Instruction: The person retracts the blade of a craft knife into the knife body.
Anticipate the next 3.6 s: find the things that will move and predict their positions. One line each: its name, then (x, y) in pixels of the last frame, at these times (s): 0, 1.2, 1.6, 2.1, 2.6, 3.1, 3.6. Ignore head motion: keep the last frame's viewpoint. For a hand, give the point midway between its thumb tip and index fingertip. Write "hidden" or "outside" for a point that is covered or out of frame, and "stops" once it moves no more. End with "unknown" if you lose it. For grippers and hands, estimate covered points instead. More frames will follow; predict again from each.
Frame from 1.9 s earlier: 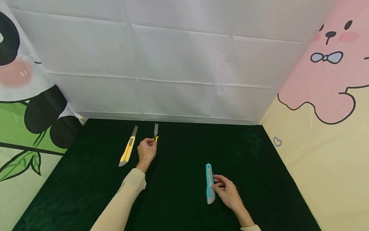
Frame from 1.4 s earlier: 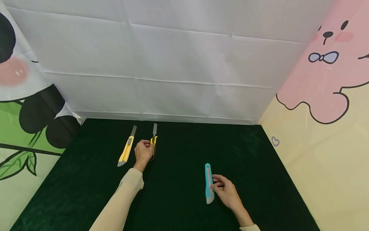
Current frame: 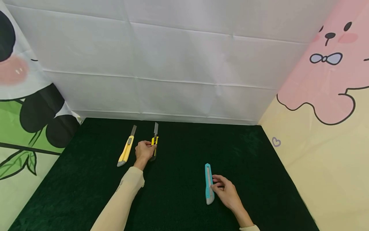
yellow and black craft knife: (155, 142) (155, 148) (154, 149) (156, 149) (159, 152) (162, 154) (166, 158)
left hand: (149, 144) (148, 150) (147, 151) (150, 151) (153, 153) (156, 156) (159, 160)
right hand: (207, 180) (212, 184) (213, 184) (213, 183) (214, 180) (213, 175) (213, 173)

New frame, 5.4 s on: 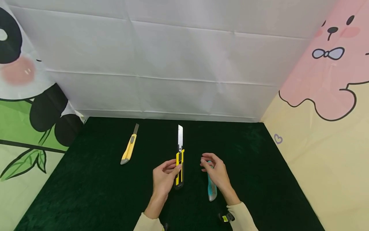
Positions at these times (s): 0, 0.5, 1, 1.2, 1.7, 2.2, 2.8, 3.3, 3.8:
yellow and black craft knife: (180, 160) (185, 162) (188, 164) (188, 164) (190, 165) (192, 165) stops
left hand: (173, 161) (178, 164) (181, 165) (182, 165) (183, 165) (184, 166) (185, 167) stops
right hand: (197, 156) (193, 155) (189, 155) (188, 155) (186, 155) (187, 155) stops

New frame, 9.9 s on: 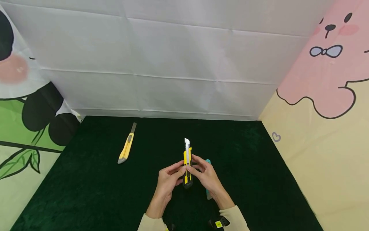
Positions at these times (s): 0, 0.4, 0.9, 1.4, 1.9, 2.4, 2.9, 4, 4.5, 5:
yellow and black craft knife: (187, 162) (188, 161) (187, 163) (187, 163) (187, 162) (187, 162) (187, 163) (185, 167) (185, 171) (184, 175)
left hand: (179, 162) (178, 162) (179, 164) (179, 164) (179, 162) (178, 161) (178, 162) (178, 166) (177, 169) (176, 173)
right hand: (184, 159) (184, 158) (184, 161) (183, 161) (183, 160) (183, 161) (183, 161) (182, 165) (182, 169) (181, 172)

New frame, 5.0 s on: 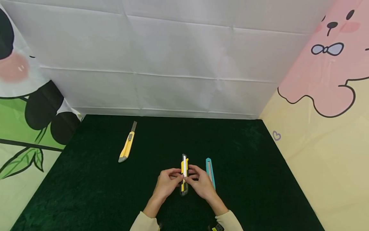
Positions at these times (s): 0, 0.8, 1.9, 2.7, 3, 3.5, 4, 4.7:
left hand: (177, 172) (177, 174) (175, 166) (166, 159) (162, 157) (156, 154) (151, 151) (140, 144)

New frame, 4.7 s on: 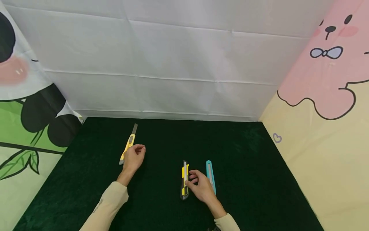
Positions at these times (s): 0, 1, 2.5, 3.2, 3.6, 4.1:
left hand: (140, 147) (126, 142) (124, 146) (125, 147) (127, 145) (129, 141)

